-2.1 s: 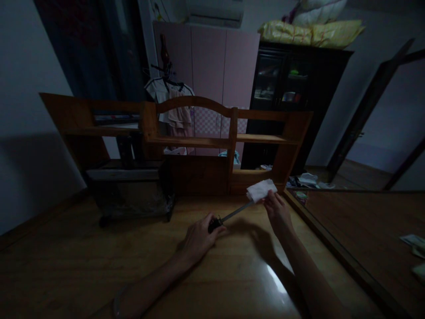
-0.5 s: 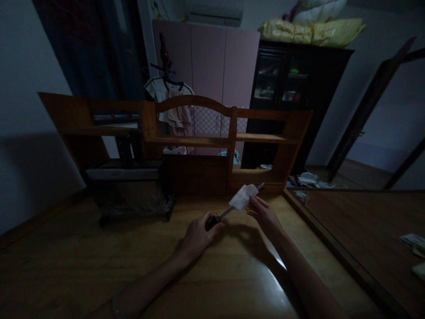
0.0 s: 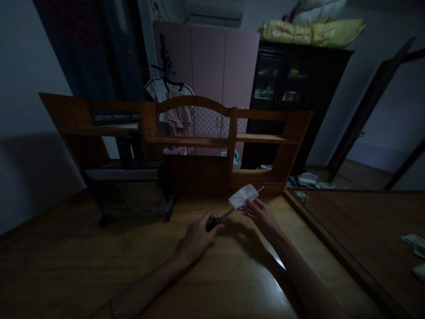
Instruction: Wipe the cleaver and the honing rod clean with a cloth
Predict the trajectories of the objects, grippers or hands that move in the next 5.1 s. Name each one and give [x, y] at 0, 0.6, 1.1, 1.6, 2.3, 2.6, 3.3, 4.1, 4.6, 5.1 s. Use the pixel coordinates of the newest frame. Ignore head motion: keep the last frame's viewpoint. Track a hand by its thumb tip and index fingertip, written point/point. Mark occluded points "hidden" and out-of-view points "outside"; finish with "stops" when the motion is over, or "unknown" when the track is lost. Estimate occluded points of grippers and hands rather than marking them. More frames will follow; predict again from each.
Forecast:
honing rod with black handle: [230, 212] [232, 213] [234, 214] [233, 214] [235, 215] [234, 214] [229, 205] [214, 197] [215, 199] [218, 202]
white wiping cloth: [243, 196] [244, 198] [253, 195] [250, 196] [256, 194] [255, 193] [230, 207] [232, 215] [226, 215] [223, 218]
left hand: [222, 225]/[218, 223] [223, 227]/[219, 225] [224, 228]/[220, 227] [224, 228]/[220, 227] [225, 229]/[220, 228] [225, 229]/[221, 229] [222, 223]/[222, 224] [207, 212]/[213, 219] stops
right hand: [249, 201]/[246, 200] [248, 202]/[247, 202] [256, 197]/[255, 198] [254, 199]/[252, 198] [259, 197]/[259, 197] [259, 197]/[261, 196] [239, 212]/[235, 210] [235, 217]/[231, 211] [233, 217]/[229, 217] [231, 220]/[226, 220]

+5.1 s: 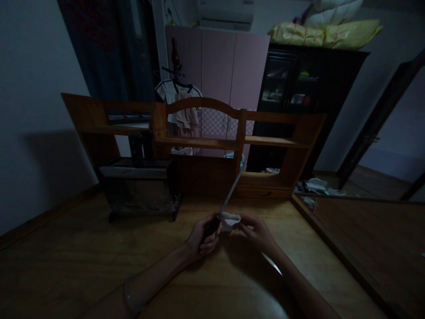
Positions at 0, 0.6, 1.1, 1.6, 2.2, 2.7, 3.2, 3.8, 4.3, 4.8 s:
honing rod with black handle: [224, 205] [231, 208] [233, 209] [232, 210] [226, 197] [221, 193] [227, 196] [240, 202] [233, 201] [229, 195]
white wiping cloth: [230, 221] [228, 223] [229, 224] [232, 220] [233, 213] [232, 214] [230, 216] [234, 219] [232, 221] [239, 206]
left hand: [215, 215]/[220, 231] [219, 218]/[223, 237] [220, 219]/[223, 236] [224, 221]/[231, 229] [224, 218]/[225, 217] [218, 213]/[215, 208] [222, 216]/[221, 211] [228, 224]/[229, 217] [223, 219]/[224, 217] [219, 217]/[220, 212]
right hand: [238, 223]/[232, 223] [231, 231]/[225, 224] [233, 228]/[227, 224] [234, 224]/[229, 221] [237, 221]/[234, 213] [239, 221]/[234, 211] [236, 223]/[231, 212] [236, 225]/[232, 215] [235, 225]/[231, 218] [245, 213]/[242, 203]

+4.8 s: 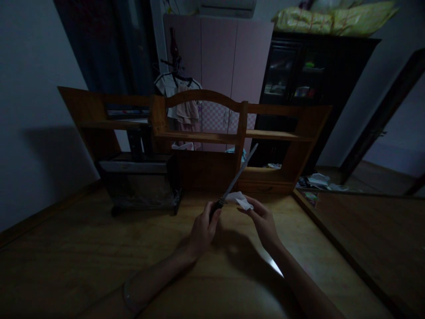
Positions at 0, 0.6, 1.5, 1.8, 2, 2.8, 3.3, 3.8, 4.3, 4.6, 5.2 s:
honing rod with black handle: [229, 189] [234, 190] [224, 187] [226, 189] [228, 188] [229, 188] [214, 181] [220, 186] [226, 188] [229, 190] [213, 190]
white wiping cloth: [240, 200] [231, 204] [240, 203] [241, 199] [246, 196] [244, 197] [230, 212] [232, 207] [232, 209] [231, 212] [230, 201]
left hand: [219, 211]/[220, 206] [222, 213]/[223, 210] [216, 209]/[218, 207] [218, 210]/[219, 207] [218, 210]/[219, 207] [219, 210]/[220, 209] [212, 207]/[217, 206] [216, 208]/[222, 209] [218, 210]/[220, 209] [222, 215]/[220, 205] [227, 215]/[224, 205]
right hand: [245, 206]/[243, 197] [238, 215]/[233, 207] [249, 203]/[247, 202] [255, 206]/[252, 203] [259, 201]/[255, 199] [252, 204]/[250, 202] [244, 206]/[242, 206] [243, 205]/[236, 201] [242, 204]/[234, 202] [237, 210]/[228, 205] [241, 209]/[234, 204]

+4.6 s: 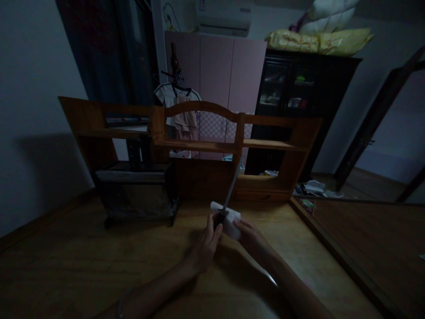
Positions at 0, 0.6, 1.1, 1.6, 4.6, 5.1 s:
honing rod with black handle: [227, 199] [211, 200] [203, 209] [202, 227] hidden hidden
white wiping cloth: [229, 222] [228, 211] [227, 232] [234, 244] hidden hidden
left hand: [221, 225]/[219, 215] [225, 225]/[223, 215] [231, 236]/[220, 212] [219, 219]/[225, 224] unknown
right hand: [236, 221]/[227, 215] [239, 220]/[232, 214] [235, 219]/[219, 223] [234, 223]/[228, 234] unknown

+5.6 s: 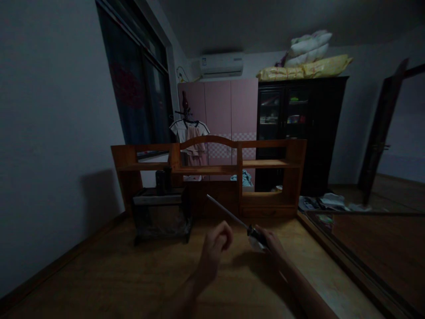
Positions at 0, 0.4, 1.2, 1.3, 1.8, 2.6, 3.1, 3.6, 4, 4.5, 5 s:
honing rod with black handle: hidden [231, 234] [221, 231] [222, 232] [221, 234] stops
white wiping cloth: hidden [257, 249] [253, 220] [244, 222] [238, 235] [243, 245] [239, 244] [242, 247] [247, 242] [259, 235] [248, 239]
left hand: [227, 232]/[229, 235] [232, 225]/[228, 239] [222, 224]/[216, 237] [222, 225]/[216, 238] [222, 228]/[215, 240] [222, 228]/[215, 239] [220, 227]/[214, 237] [229, 236]/[220, 246] [227, 235]/[218, 243] stops

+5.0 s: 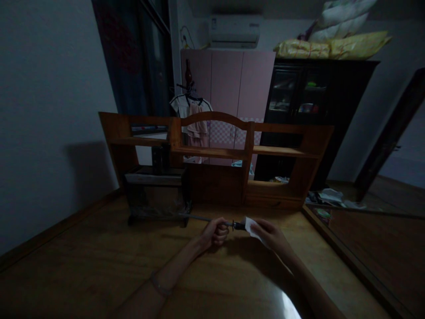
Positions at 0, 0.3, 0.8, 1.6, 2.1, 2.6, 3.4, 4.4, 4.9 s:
white wiping cloth: [254, 229] [252, 224] [258, 224] [238, 228] [246, 229] [262, 223] [253, 237] [254, 221] [246, 224]
left hand: [227, 220]/[217, 227] [225, 218]/[215, 225] [225, 217]/[217, 226] [230, 221]/[219, 229] [228, 221]/[218, 228] [231, 222]/[222, 230] [233, 223]/[224, 231] [232, 222]/[221, 229] [234, 224]/[226, 230]
right hand: [254, 224]/[250, 224] [255, 225]/[250, 222] [262, 217]/[258, 229] [247, 231]/[239, 224] [254, 230]/[246, 227] [267, 220]/[263, 222] [255, 231]/[250, 233] [262, 221]/[258, 224] [255, 226]/[248, 221]

